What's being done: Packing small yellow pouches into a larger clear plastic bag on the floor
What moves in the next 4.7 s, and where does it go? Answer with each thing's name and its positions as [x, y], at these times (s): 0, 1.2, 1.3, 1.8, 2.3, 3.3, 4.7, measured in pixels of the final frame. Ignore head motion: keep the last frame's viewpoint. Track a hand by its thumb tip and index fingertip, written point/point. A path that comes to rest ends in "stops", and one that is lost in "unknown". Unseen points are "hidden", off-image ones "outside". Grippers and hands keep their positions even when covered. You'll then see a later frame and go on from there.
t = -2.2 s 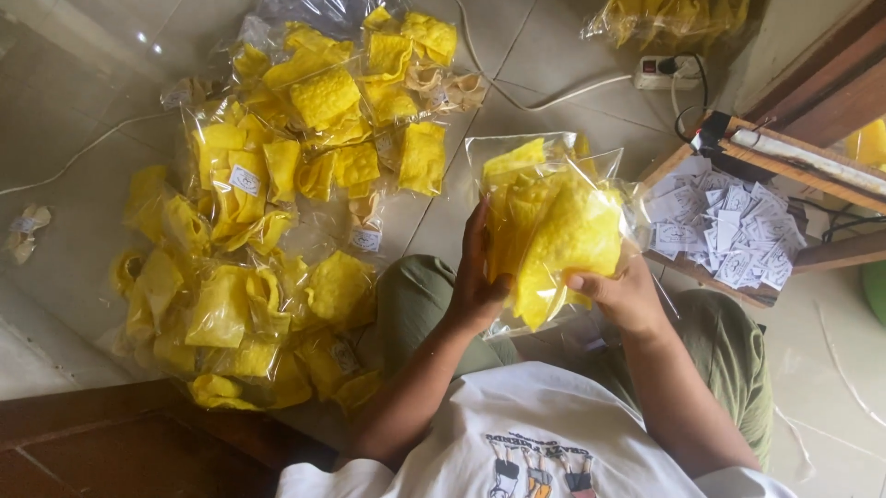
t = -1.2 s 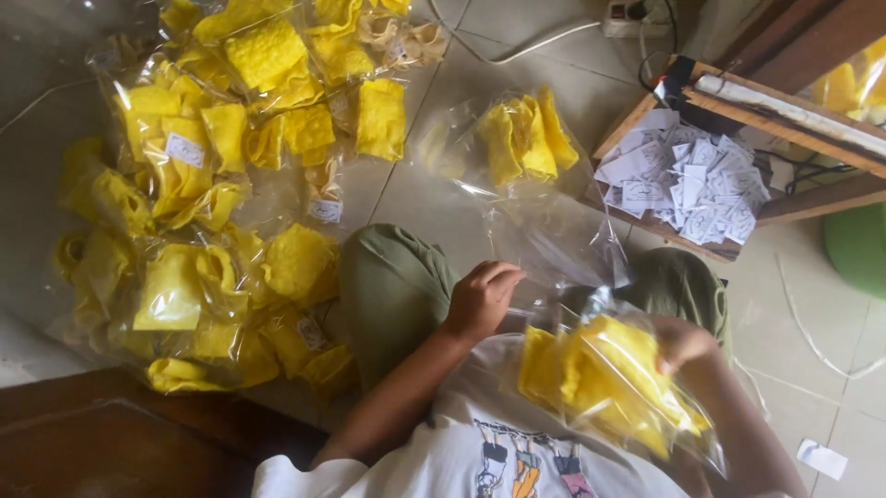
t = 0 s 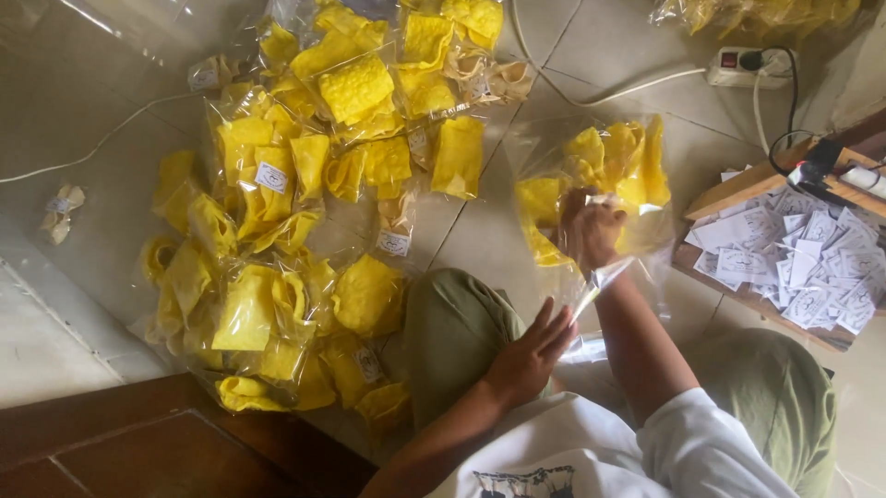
large clear plastic bag: [592, 228] [593, 247] [595, 249] [573, 230] [586, 239] [599, 242] [572, 232]
bunch of yellow pouches: [556, 214] [552, 211] [549, 212] [527, 205] [554, 204] [566, 208] [525, 198]
left hand: [552, 348]/[573, 326] [543, 355]/[564, 304] [542, 351]/[550, 299] [534, 353]/[547, 311] [556, 267]/[550, 259] [552, 177]/[552, 143] [554, 350]/[548, 320]
right hand: [569, 217]/[585, 206] [561, 247]/[581, 202] [587, 250]/[603, 215] [561, 255]/[561, 263] [599, 278]/[595, 274] [609, 254]/[614, 240] [513, 249]/[518, 247]

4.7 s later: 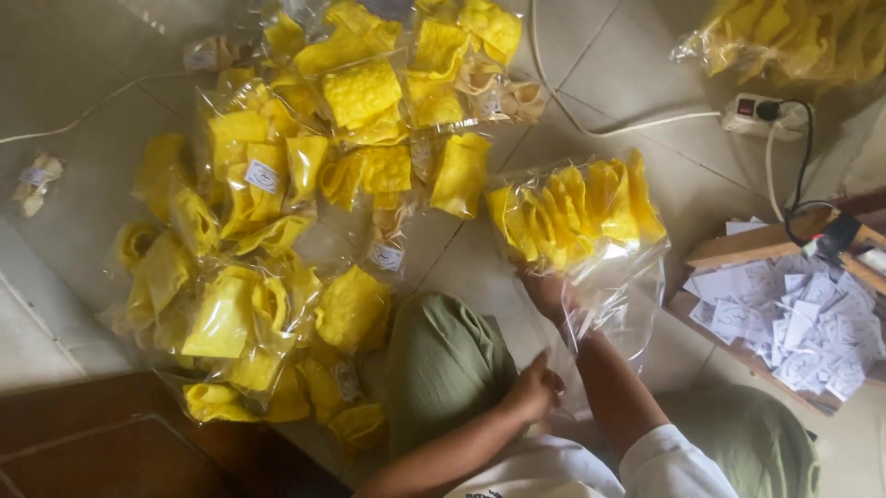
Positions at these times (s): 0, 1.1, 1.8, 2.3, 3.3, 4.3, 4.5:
large clear plastic bag: [584, 263] [598, 226] [580, 308] stops
bunch of yellow pouches: [540, 221] [554, 187] [527, 233] stops
small yellow pouch: [353, 307] [353, 307] [351, 310] [487, 344] [558, 405] [536, 382] [576, 377]
small yellow pouch: hidden hidden hidden [297, 329] [343, 245] [507, 369] [550, 372]
left hand: [549, 379]/[545, 346] [591, 247]/[607, 213] [359, 326]/[355, 286] [450, 329]/[457, 313] [362, 297]/[317, 262] [483, 352]/[481, 298] [498, 340]/[488, 292]
right hand: [519, 271]/[523, 268] [553, 261]/[562, 247] [563, 410]/[553, 386] [529, 395]/[540, 322] [585, 406]/[580, 367] [562, 375]/[564, 328] [604, 367]/[606, 327]

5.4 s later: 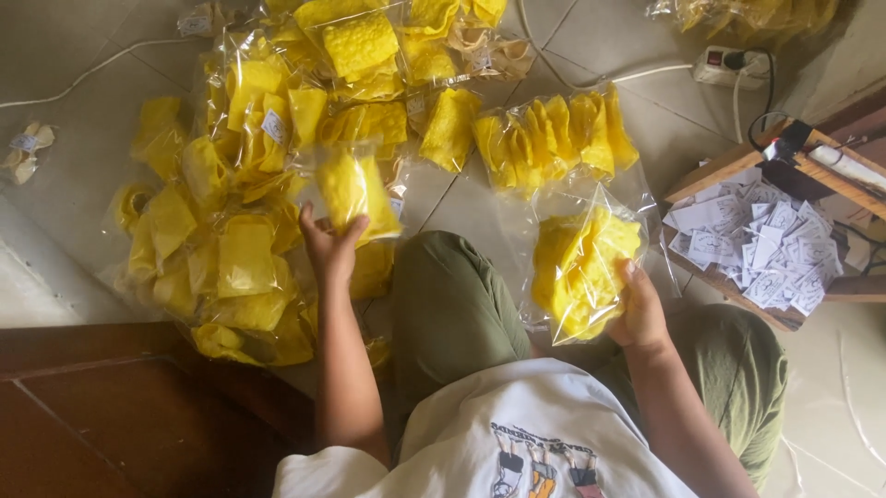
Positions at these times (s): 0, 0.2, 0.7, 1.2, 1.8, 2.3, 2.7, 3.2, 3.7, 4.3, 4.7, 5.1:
large clear plastic bag: [570, 183] [570, 183] [570, 183] [570, 183] [569, 186] [570, 186] [583, 184] [583, 148] [584, 160] [564, 160] stops
small yellow pouch: [588, 274] [589, 275] [663, 280] [669, 310] [648, 346] [599, 318] [596, 238] [604, 187] [629, 195] [611, 199] stops
small yellow pouch: [561, 266] [558, 264] [613, 265] [623, 300] [604, 345] [566, 318] [573, 240] [580, 196] [604, 202] hidden hidden hidden
small yellow pouch: [550, 263] [543, 262] [595, 262] [606, 284] [586, 338] hidden hidden hidden hidden hidden hidden hidden
small yellow pouch: [357, 194] [456, 200] [528, 217] [584, 254] [572, 334] hidden hidden hidden hidden hidden hidden hidden
small yellow pouch: hidden [358, 264] [358, 264] [358, 264] [358, 264] [358, 264] [358, 264] [358, 264] [358, 264] [359, 268] [350, 237] [471, 263]
left hand: [375, 217]/[327, 205] [447, 223]/[426, 184] [530, 268]/[511, 218] [586, 285]/[552, 211] [534, 309]/[543, 268] [504, 288]/[552, 245] [512, 284]/[558, 242] [510, 257]/[557, 224] [517, 258]/[541, 229] [379, 282]/[349, 252] [379, 247]/[346, 228] [434, 241]/[454, 227]
right hand: [633, 259]/[598, 255] [643, 276]/[592, 244] [689, 307]/[648, 263] [773, 362]/[722, 293] [660, 362]/[622, 322] [584, 344]/[579, 297] [569, 263]/[593, 244] [581, 214]/[603, 170] [559, 238]/[554, 213] [569, 319]/[564, 310] [545, 315]/[538, 315] [470, 290]/[488, 201]

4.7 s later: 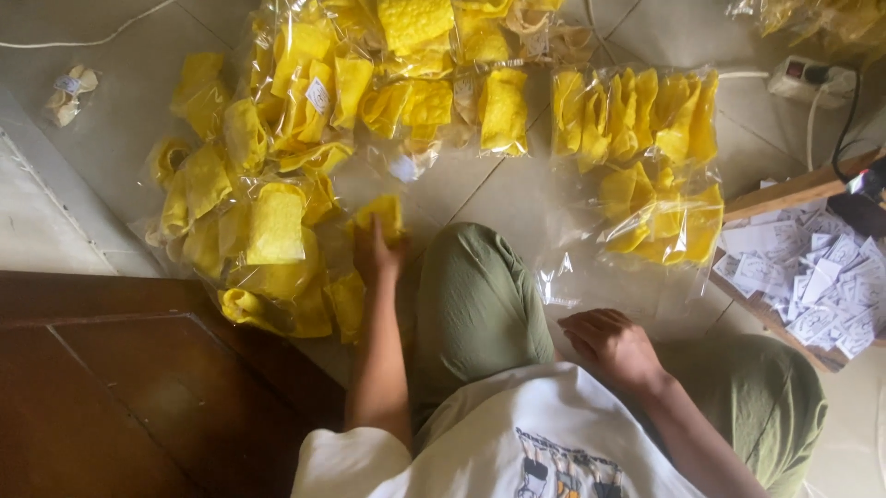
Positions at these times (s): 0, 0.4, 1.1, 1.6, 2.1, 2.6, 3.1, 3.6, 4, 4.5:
small yellow pouch: [378, 221] [505, 269] [561, 295] [556, 270] [618, 302] [607, 303] [627, 309] [649, 290] [629, 276] [759, 363]
small yellow pouch: [346, 304] [346, 304] [372, 231] [501, 258] [573, 286] [559, 287] [579, 290] [599, 281] [573, 264] [713, 344]
small yellow pouch: [277, 223] [277, 223] [277, 223] [277, 223] [288, 229] [337, 229] [342, 220] [461, 212] [533, 240] [700, 297]
left hand: [405, 235]/[374, 212] [467, 239]/[488, 226] [400, 256]/[352, 217] [501, 315]/[522, 261] [320, 268]/[270, 236] [358, 238]/[344, 234] [357, 224]/[332, 246] [432, 222]/[450, 213] [491, 208]/[546, 197] [558, 265]/[559, 258]
right hand: [573, 329]/[566, 328] [502, 297]/[532, 206] [564, 291]/[572, 255] [581, 268]/[556, 228] [649, 308]/[627, 275] [639, 307]/[613, 277] [661, 319]/[634, 292] [683, 296]/[643, 271] [654, 283]/[632, 248] [794, 392]/[756, 319]

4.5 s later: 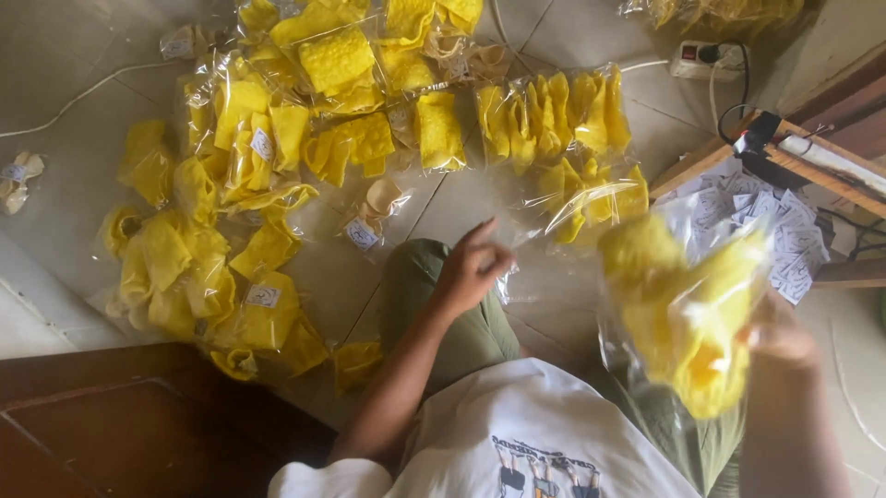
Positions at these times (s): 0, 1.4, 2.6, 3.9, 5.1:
large clear plastic bag: [561, 169] [551, 158] [553, 149] [574, 172] [584, 174]
small yellow pouch: [699, 321] [582, 236] [554, 192] [564, 212] [561, 146]
small yellow pouch: [662, 311] [569, 253] [536, 220] [543, 242] hidden
small yellow pouch: [644, 270] [555, 247] [529, 209] [529, 228] [536, 161]
left hand: [512, 265]/[512, 257] [497, 263]/[528, 220] [525, 264]/[509, 213] [528, 238]/[510, 217] [515, 282]/[502, 239]
right hand: [738, 342]/[696, 281] [587, 261]/[592, 228] [552, 217]/[535, 206] [576, 239]/[579, 217] [565, 309]/[556, 304]

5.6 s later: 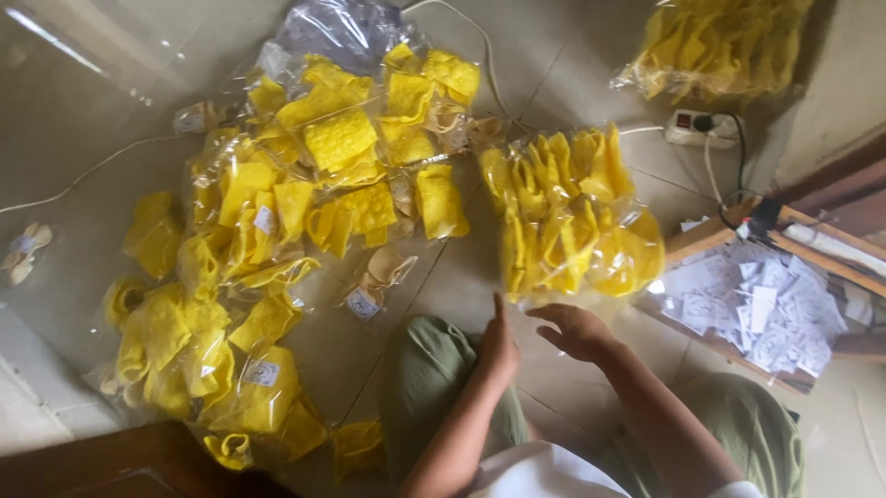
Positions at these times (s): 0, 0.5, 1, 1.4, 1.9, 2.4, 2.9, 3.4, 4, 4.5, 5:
large clear plastic bag: [570, 228] [560, 232] [552, 241] [555, 226] [552, 225] [556, 216] [554, 218] [565, 196] [573, 193] stops
left hand: [509, 342]/[498, 295] [578, 353]/[592, 334] [610, 324]/[618, 304] [533, 225]/[542, 201] [560, 239]/[547, 208] [496, 277]/[473, 272] [519, 297]/[481, 262] [490, 263]/[486, 279] [502, 259]/[499, 281] [505, 262]/[499, 286] [514, 285]/[511, 288]
right hand: [544, 328]/[539, 313] [592, 377]/[590, 353] [599, 384]/[595, 371] [582, 291]/[573, 284] [559, 236]/[575, 206] [611, 379]/[615, 367] [613, 293]/[616, 274] [537, 319]/[537, 311] [525, 303]/[523, 295] [510, 303]/[512, 295] [512, 305]/[516, 303]

